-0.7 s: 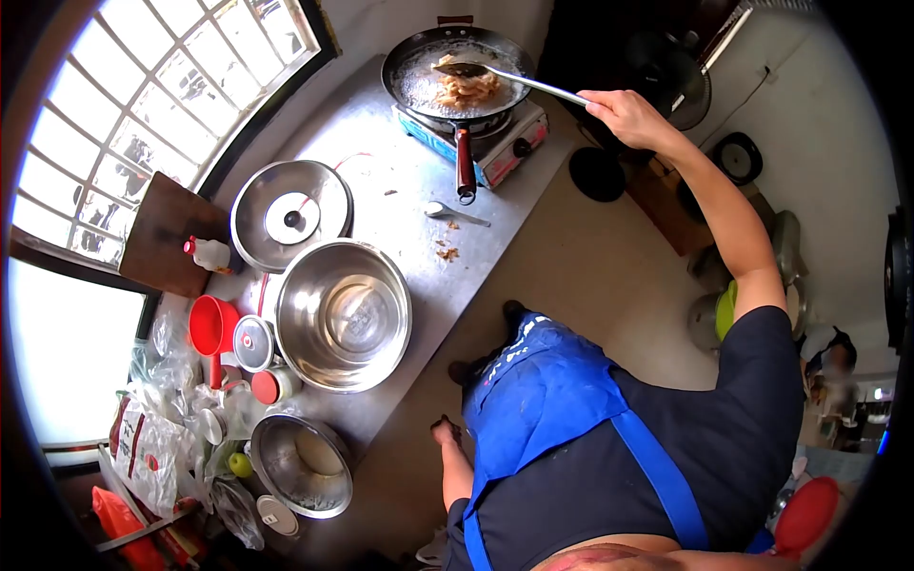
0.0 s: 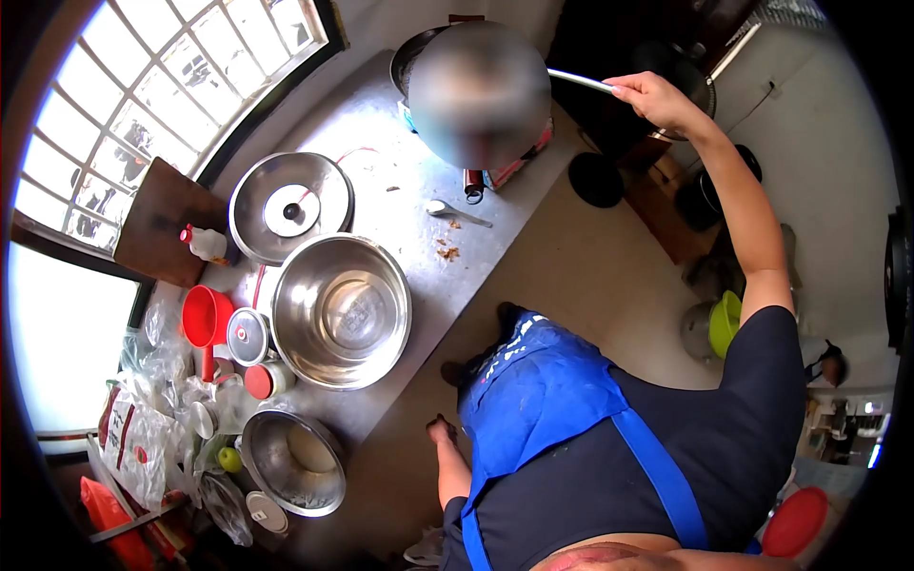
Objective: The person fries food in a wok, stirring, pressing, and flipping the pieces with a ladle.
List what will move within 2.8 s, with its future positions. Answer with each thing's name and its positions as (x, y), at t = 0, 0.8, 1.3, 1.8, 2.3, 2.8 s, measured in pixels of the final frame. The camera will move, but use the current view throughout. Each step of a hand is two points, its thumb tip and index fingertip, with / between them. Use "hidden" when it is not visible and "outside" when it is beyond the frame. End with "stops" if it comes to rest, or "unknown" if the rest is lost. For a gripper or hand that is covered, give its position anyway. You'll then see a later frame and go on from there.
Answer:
long-handled metal ladle: (571, 79) (533, 99) (536, 105) (509, 101) (507, 82) (529, 65)
golden fried food pieces: (479, 76) (480, 67) (480, 67) (480, 67) (479, 53) (488, 53)
left hand: (437, 411)/(446, 419) (455, 268)/(447, 258) (487, 170)/(468, 160) (486, 171)/(473, 162) (486, 173)/(466, 163) (484, 172)/(464, 163)
right hand: (614, 88)/(602, 85) (591, 107)/(583, 103) (578, 119)/(584, 128) (552, 123)/(554, 128) (557, 94)/(550, 100) (593, 67)/(581, 68)

